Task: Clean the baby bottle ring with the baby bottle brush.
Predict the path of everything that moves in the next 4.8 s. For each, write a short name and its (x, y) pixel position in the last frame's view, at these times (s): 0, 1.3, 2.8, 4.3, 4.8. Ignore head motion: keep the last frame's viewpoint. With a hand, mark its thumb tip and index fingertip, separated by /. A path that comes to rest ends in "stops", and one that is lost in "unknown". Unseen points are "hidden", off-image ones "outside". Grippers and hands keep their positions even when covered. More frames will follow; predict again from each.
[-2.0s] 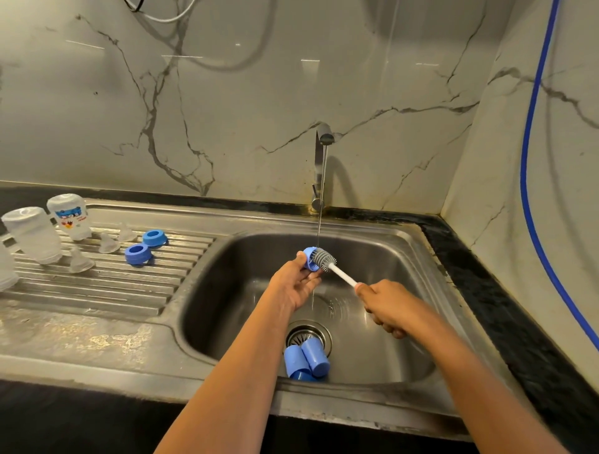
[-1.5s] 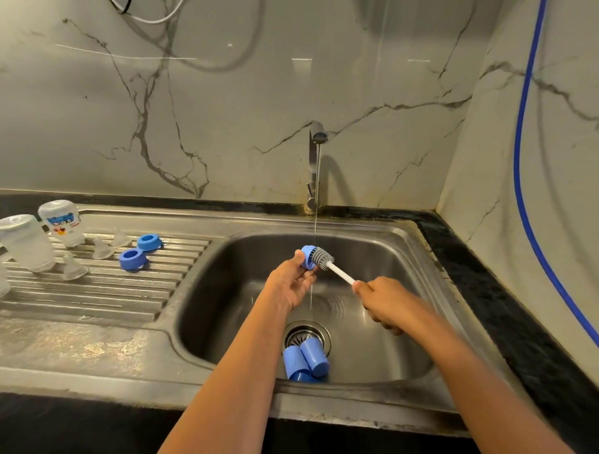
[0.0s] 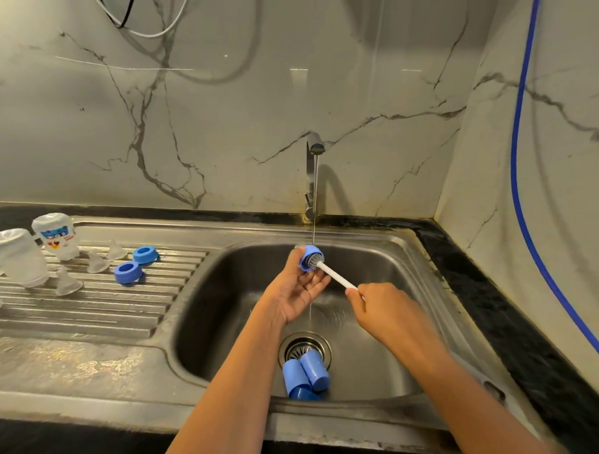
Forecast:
white and grey bottle brush: (337, 277) (327, 289) (339, 282) (362, 272) (361, 275)
left hand: (309, 250)/(320, 263) (291, 247)/(311, 259) (319, 255)/(332, 264) (305, 250)/(319, 257) (308, 255)/(320, 263)
right hand: (350, 284)/(359, 306) (344, 296)/(355, 330) (352, 290)/(355, 321) (374, 284)/(378, 309) (371, 286)/(377, 310)

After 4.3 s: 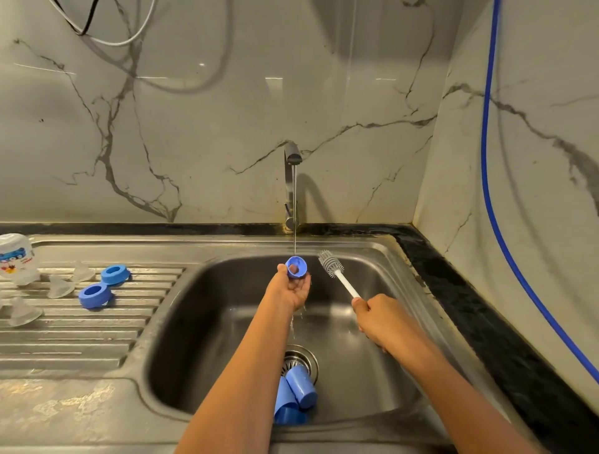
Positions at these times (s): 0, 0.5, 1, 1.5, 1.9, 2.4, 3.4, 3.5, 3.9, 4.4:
white and grey bottle brush: (344, 282) (344, 285) (345, 283) (345, 281) (345, 282) (342, 286) (274, 300) (265, 301) (250, 306) (307, 295)
blue baby bottle ring: (296, 267) (296, 274) (293, 267) (292, 267) (290, 253) (277, 260) (127, 292) (95, 301) (61, 321) (61, 327)
left hand: (287, 261)/(301, 268) (290, 266)/(302, 273) (289, 271)/(294, 273) (288, 268)/(296, 273) (297, 250)/(283, 245) (290, 254)/(273, 247) (145, 289)/(119, 280) (115, 297)/(85, 290) (76, 319)/(45, 312) (184, 279)/(163, 264)
right hand: (357, 294)/(362, 319) (355, 296)/(361, 320) (357, 296)/(365, 318) (357, 295)/(364, 315) (356, 296)/(365, 316) (354, 298)/(362, 317) (287, 310)/(298, 326) (277, 311)/(289, 326) (265, 315)/(277, 333) (322, 304)/(332, 322)

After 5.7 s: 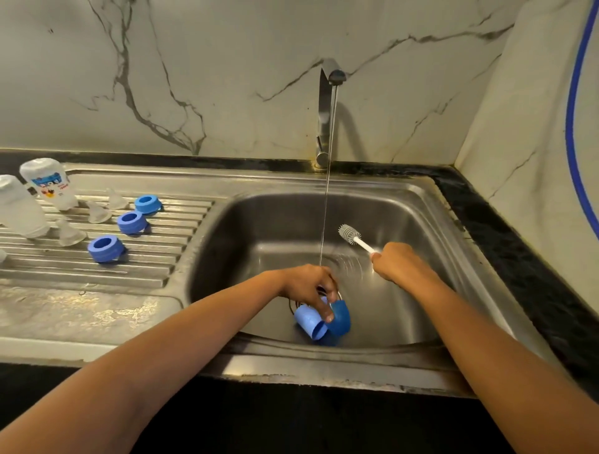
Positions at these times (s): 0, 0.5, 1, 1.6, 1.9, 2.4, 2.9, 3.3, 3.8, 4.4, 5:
white and grey bottle brush: (363, 245) (366, 238) (378, 212) (352, 219) (352, 217) (351, 217) (346, 223) (353, 217) (357, 215) (347, 224) (346, 228)
translucent blue dome cap: (338, 317) (324, 215) (325, 198) (315, 219) (325, 223) (317, 214) (307, 210) (320, 210) (332, 211) (316, 213) (302, 213)
left hand: (331, 318)/(328, 308) (326, 208)/(316, 212) (332, 196)/(319, 197) (322, 225)/(299, 218) (330, 229)/(315, 211) (317, 210)/(316, 219) (301, 204)/(309, 210) (310, 199)/(324, 208) (331, 204)/(335, 213) (305, 196)/(322, 208) (298, 197)/(307, 200)
right hand: (377, 253)/(384, 261) (381, 246)/(387, 250) (396, 222)/(400, 229) (372, 226)/(379, 240) (371, 227)/(377, 242) (365, 230)/(370, 247) (364, 235)/(372, 259) (368, 230)/(374, 253) (372, 228)/(378, 254) (364, 234)/(373, 262) (363, 238)/(375, 265)

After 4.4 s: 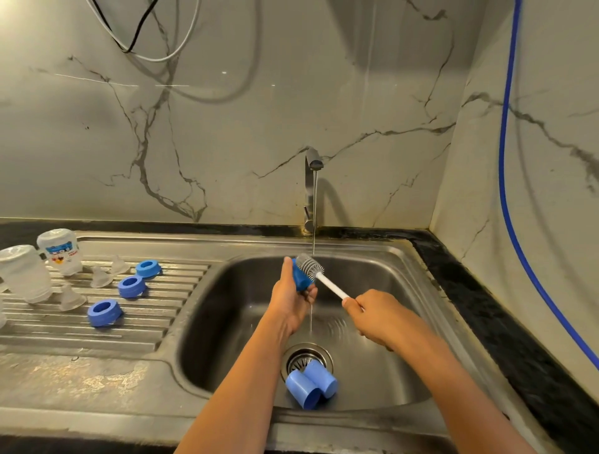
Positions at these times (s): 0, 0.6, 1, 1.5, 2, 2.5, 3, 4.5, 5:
white and grey bottle brush: (329, 285) (329, 289) (337, 283) (341, 280) (353, 283) (352, 283) (365, 273) (321, 306) (321, 303)
translucent blue dome cap: (301, 275) (289, 275) (309, 279) (312, 278) (327, 284) (325, 288) (314, 252) (302, 294) (302, 290)
left hand: (293, 260)/(309, 270) (287, 261)/(295, 263) (303, 267)/(308, 269) (308, 259)/(313, 269) (323, 268)/(328, 275) (309, 273)/(323, 285) (311, 249)/(307, 252) (299, 278)/(306, 296) (295, 274)/(300, 290)
right hand: (345, 294)/(355, 321) (345, 297)/(357, 324) (352, 293)/(364, 320) (355, 290)/(368, 317) (368, 292)/(377, 311) (365, 293)/(372, 312) (379, 282)/(384, 297) (341, 310)/(343, 314) (338, 303)/(351, 319)

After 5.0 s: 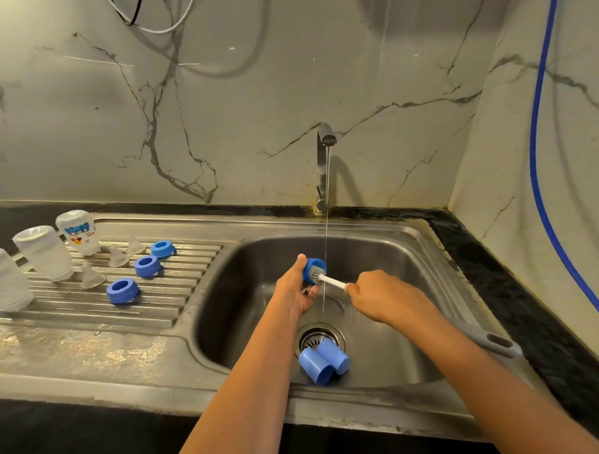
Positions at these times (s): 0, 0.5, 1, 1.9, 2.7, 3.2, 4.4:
white and grey bottle brush: (334, 283) (344, 282) (346, 281) (348, 286) (352, 276) (350, 277) (379, 278)
translucent blue dome cap: (314, 271) (321, 274) (317, 275) (326, 274) (325, 267) (318, 268) (327, 241)
left hand: (307, 254)/(313, 271) (316, 257)/(319, 274) (310, 257)/(316, 277) (319, 256)/(323, 274) (319, 253)/(325, 268) (310, 253)/(315, 269) (326, 238)/(317, 230)
right hand: (351, 283)/(364, 300) (367, 284)/(385, 308) (367, 284)/(384, 308) (370, 289)/(388, 314) (370, 281)/(387, 306) (366, 279)/(383, 305) (398, 286)/(400, 290)

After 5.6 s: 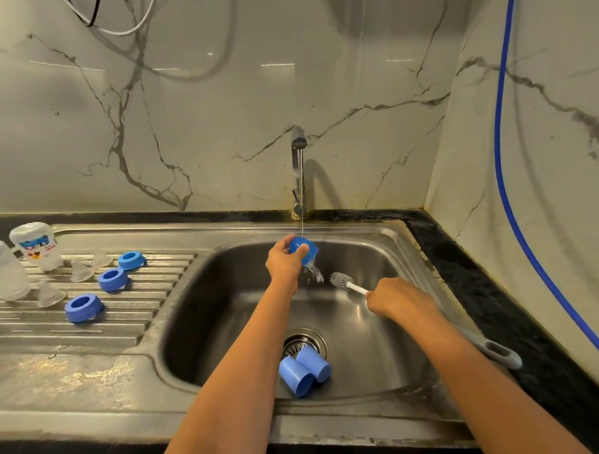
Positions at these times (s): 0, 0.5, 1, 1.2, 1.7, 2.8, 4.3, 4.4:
white and grey bottle brush: (356, 287) (356, 288) (356, 289) (356, 289) (355, 292) (270, 286) (342, 302) (342, 300)
translucent blue dome cap: (303, 251) (305, 242) (302, 252) (302, 250) (294, 246) (175, 243) (156, 256) (156, 256)
left hand: (303, 248)/(293, 237) (298, 246)/(303, 247) (300, 251)/(313, 253) (298, 250)/(312, 254) (298, 247)/(285, 228) (180, 243)/(167, 229) (312, 354)/(332, 348) (312, 363)/(331, 353)
right hand: (374, 294)/(379, 297) (375, 300)/(380, 304) (374, 297)/(380, 300) (377, 296)/(380, 298) (373, 299)/(379, 303) (285, 290)/(298, 308) (364, 312)/(366, 312) (363, 310)/(364, 312)

